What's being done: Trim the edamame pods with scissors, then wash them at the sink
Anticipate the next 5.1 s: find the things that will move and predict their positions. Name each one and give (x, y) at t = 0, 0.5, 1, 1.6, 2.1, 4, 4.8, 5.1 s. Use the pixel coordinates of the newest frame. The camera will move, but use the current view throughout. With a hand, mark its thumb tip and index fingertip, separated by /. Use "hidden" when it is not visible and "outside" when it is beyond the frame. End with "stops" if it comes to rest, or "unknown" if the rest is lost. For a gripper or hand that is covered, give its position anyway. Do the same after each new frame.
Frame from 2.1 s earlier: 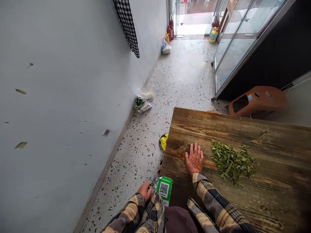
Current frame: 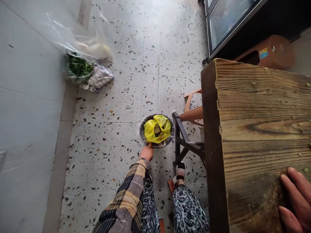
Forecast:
small black trash bin with yellow bag: (157, 131) (149, 144) stops
pile of green edamame trimmings: outside outside outside outside outside (143, 151) (143, 151) (244, 142)
left hand: (151, 153)/(153, 152) (150, 174)/(153, 164) outside/(264, 155) outside outside unknown

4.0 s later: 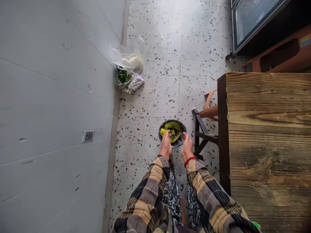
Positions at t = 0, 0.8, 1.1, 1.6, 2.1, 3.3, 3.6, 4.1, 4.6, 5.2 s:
pile of green edamame trimmings: (173, 134) (173, 134) (264, 136) (235, 136) (242, 148) (239, 152) (246, 154) (199, 145) (173, 131) hidden
right hand: (188, 135)/(182, 134) outside outside outside outside outside outside (247, 162)/(237, 143) (189, 130)/(184, 125) (302, 186)/(292, 167)

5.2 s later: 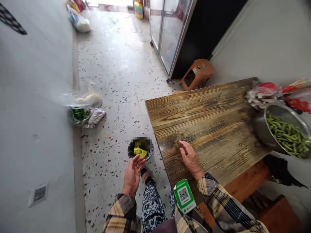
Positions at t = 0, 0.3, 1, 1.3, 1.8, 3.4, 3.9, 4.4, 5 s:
large steel bowl of edamame pods: (285, 131) (285, 131) (285, 131) (285, 131) (285, 131) (285, 142) (255, 141) stops
left hand: (132, 157)/(139, 155) (162, 160)/(163, 159) (248, 178)/(227, 168) (252, 206)/(227, 187) (245, 179)/(222, 169) (289, 143)/(267, 145) unknown
right hand: (182, 148)/(179, 141) (187, 168)/(181, 161) (281, 154)/(263, 149) outside/(280, 159) (303, 147)/(285, 145) unknown

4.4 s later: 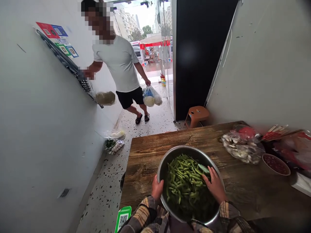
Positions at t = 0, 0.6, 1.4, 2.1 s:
large steel bowl of edamame pods: (190, 186) (190, 184) (192, 178) (191, 179)
right hand: (203, 176)/(207, 167) (201, 171)/(203, 164) (191, 188)/(185, 178) (201, 173)/(200, 167)

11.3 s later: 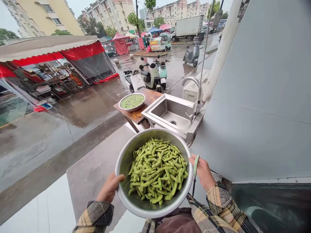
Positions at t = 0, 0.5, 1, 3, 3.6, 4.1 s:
large steel bowl of edamame pods: (155, 172) (154, 118) (161, 105) (166, 97) stops
scissors with pale green handles: (195, 172) (176, 127) (175, 114) (180, 96) (171, 97) (174, 100)
left hand: (126, 179)/(126, 174) (139, 117)/(139, 116) (148, 102)/(149, 102) (156, 99)/(156, 98) unknown
right hand: (189, 159)/(187, 156) (175, 119)/(177, 120) (175, 108)/(178, 110) (180, 95)/(182, 96) (171, 99)/(167, 97) (175, 100)/(175, 103)

